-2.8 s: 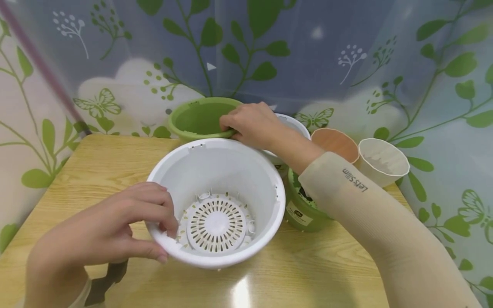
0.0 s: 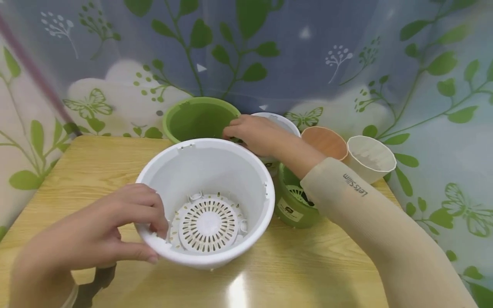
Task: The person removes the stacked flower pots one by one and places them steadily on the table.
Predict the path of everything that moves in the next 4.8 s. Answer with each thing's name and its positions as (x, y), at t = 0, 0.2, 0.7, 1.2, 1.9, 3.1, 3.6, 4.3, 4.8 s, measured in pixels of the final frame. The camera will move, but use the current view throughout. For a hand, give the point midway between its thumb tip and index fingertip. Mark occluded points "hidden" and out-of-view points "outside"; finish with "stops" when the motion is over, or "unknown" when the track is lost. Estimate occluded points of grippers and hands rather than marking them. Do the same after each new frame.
large white flower pot: (205, 202) (199, 203) (182, 204) (175, 205) (181, 208) (226, 201) (232, 198) (235, 194) (237, 192)
left hand: (165, 246) (159, 249) (144, 255) (136, 257) (142, 259) (193, 244) (198, 239) (203, 234) (205, 229)
right hand: (229, 146) (229, 147) (223, 145) (232, 191) (241, 209) (279, 206) (283, 205) (286, 202) (287, 199)

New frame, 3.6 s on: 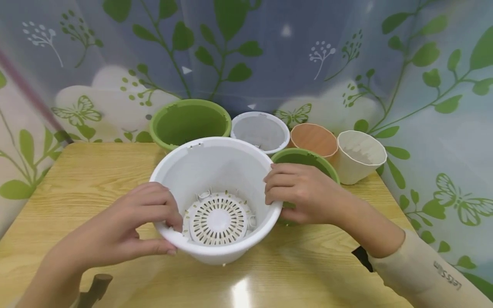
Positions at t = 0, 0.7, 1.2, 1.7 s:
left hand: (182, 240) (187, 234) (190, 229) (189, 229)
right hand: (270, 203) (273, 199) (274, 196) (273, 193)

